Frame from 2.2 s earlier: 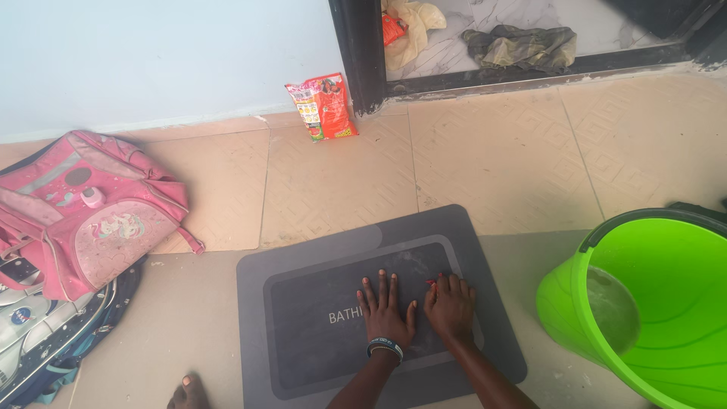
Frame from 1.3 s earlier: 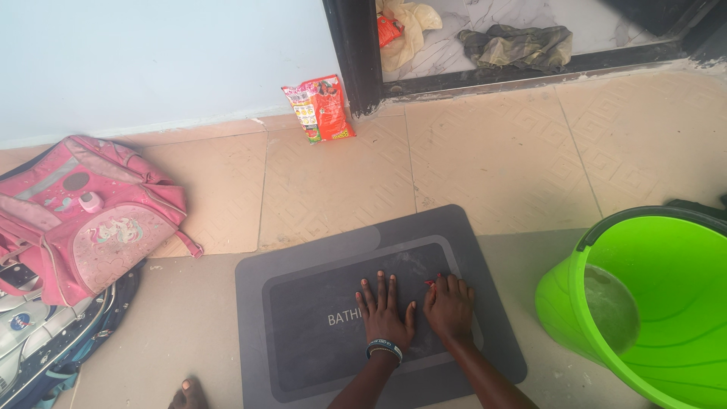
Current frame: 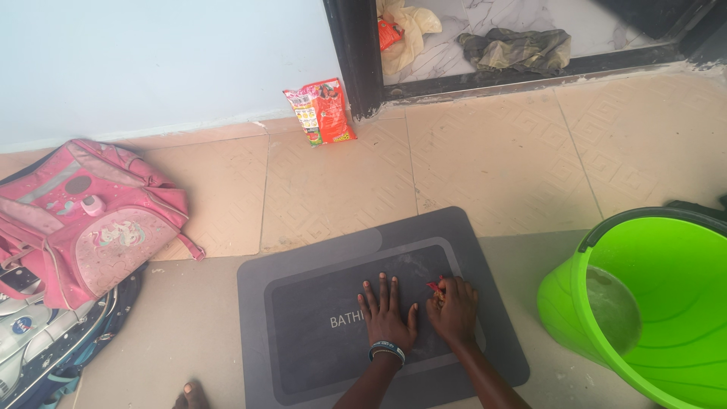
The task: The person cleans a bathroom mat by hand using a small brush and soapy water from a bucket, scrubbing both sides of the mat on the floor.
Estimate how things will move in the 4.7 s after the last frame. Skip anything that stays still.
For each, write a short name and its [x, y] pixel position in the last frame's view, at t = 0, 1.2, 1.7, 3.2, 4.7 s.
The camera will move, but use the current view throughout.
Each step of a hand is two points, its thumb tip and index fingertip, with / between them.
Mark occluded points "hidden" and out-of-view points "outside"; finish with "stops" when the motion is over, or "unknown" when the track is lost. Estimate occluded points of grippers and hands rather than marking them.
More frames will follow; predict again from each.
small red scrubbing brush: [437, 287] [422, 310] [412, 265] [409, 278] [444, 285]
right hand: [433, 298]/[441, 288] [433, 318]/[428, 305] [419, 269]/[416, 259] [418, 280]/[411, 270] [448, 290]/[452, 281]

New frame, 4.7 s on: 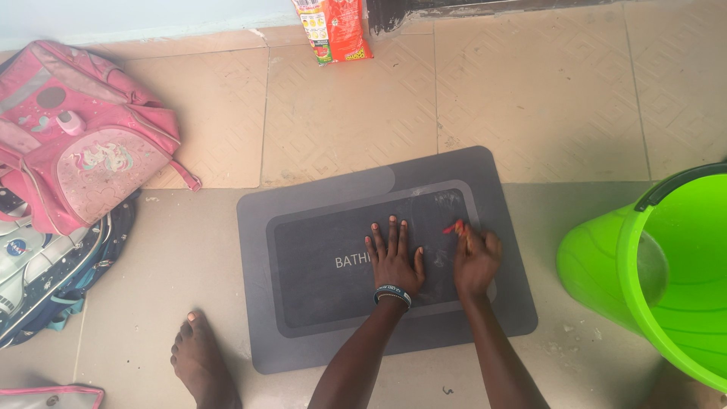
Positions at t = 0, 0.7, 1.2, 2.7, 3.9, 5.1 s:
small red scrubbing brush: [459, 228] [443, 218] [410, 221] [417, 217] [424, 226] [417, 257]
right hand: [463, 234]/[469, 225] [453, 227]/[451, 217] [417, 225]/[410, 215] [426, 221]/[419, 212] [432, 225]/[424, 219] [425, 259]/[414, 254]

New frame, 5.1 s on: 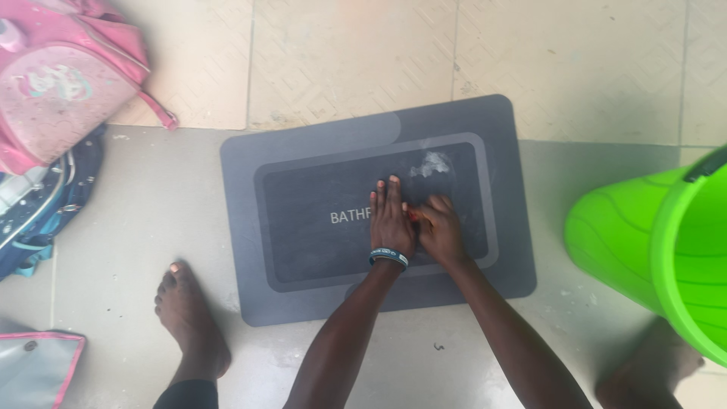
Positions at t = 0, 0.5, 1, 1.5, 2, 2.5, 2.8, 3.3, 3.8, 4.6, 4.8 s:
small red scrubbing brush: [417, 215] [414, 212] [406, 176] [408, 196] [421, 218] [417, 188] [428, 216] [426, 213] [413, 177] [419, 201] [422, 219]
right hand: [424, 218]/[414, 212] [423, 216]/[414, 206] [412, 174]/[404, 168] [416, 196]/[408, 189] [432, 221]/[423, 212] [428, 191]/[422, 183] [439, 218]/[435, 211] [437, 218]/[432, 208] [423, 180]/[419, 171] [425, 207]/[420, 199] [426, 225]/[422, 215]

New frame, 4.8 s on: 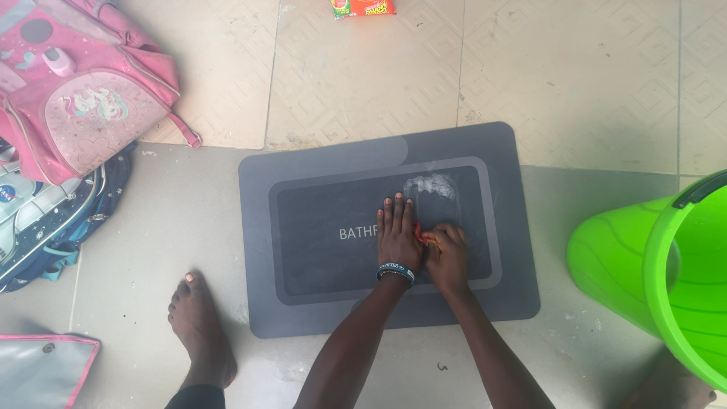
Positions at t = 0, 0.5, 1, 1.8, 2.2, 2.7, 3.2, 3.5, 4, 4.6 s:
small red scrubbing brush: [427, 237] [424, 218] [425, 208] [458, 238] stops
right hand: [432, 244]/[427, 234] [428, 219]/[422, 210] [427, 209]/[424, 202] [465, 248]/[474, 231] stops

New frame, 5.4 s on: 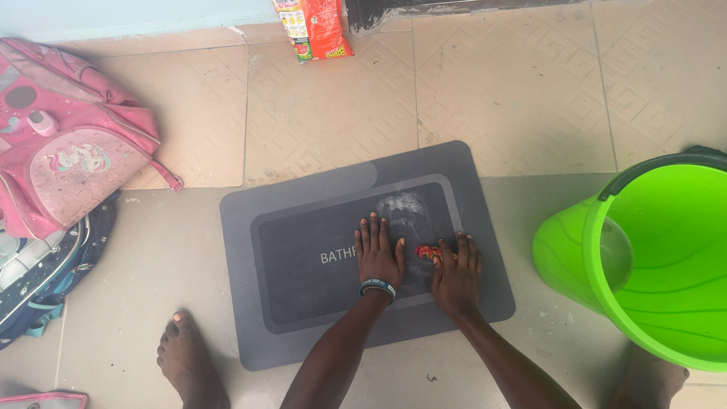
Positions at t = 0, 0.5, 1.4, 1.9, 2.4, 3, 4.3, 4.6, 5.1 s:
small red scrubbing brush: [429, 252] [430, 254] [434, 253] [433, 254] [430, 260] [383, 236] [374, 228] [384, 268] [379, 232]
left hand: [400, 239]/[380, 219] [403, 242]/[381, 220] [403, 240]/[383, 219] [399, 269]/[369, 254] [372, 270]/[337, 265] [369, 270]/[337, 264] stops
right hand: [437, 259]/[445, 242] [438, 258]/[446, 242] [439, 258]/[447, 243] [441, 258]/[451, 243] [436, 273]/[438, 260] [390, 236]/[389, 224] [380, 228]/[378, 218] [395, 270]/[395, 260] [390, 234]/[388, 224]

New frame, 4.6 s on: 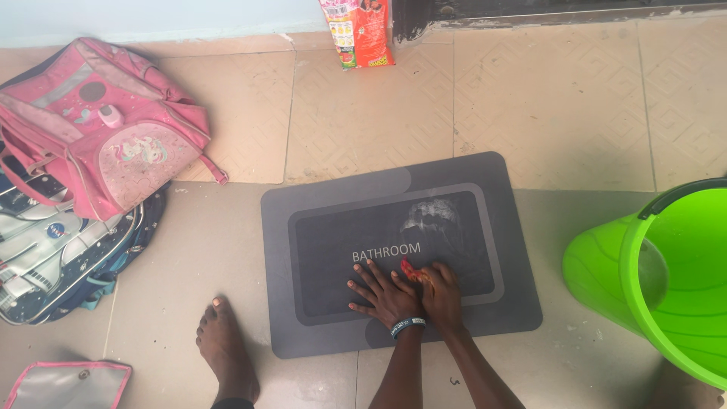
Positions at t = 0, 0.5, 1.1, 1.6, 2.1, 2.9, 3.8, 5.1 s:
small red scrubbing brush: [413, 272] [411, 236] [413, 232] [405, 256] [412, 263] [410, 271] [412, 267] [392, 227]
left hand: [391, 272]/[366, 262] [393, 272]/[367, 262] [397, 272]/[369, 261] [397, 271]/[369, 262] [395, 271]/[370, 260] [399, 271]/[374, 261] [397, 276]/[373, 264] [387, 255]/[381, 232]
right hand: [425, 274]/[425, 265] [421, 239]/[420, 229] [420, 234]/[419, 224] [416, 255]/[412, 245] [423, 269]/[421, 257] [423, 278]/[422, 268] [422, 277]/[425, 266] [398, 226]/[396, 217]

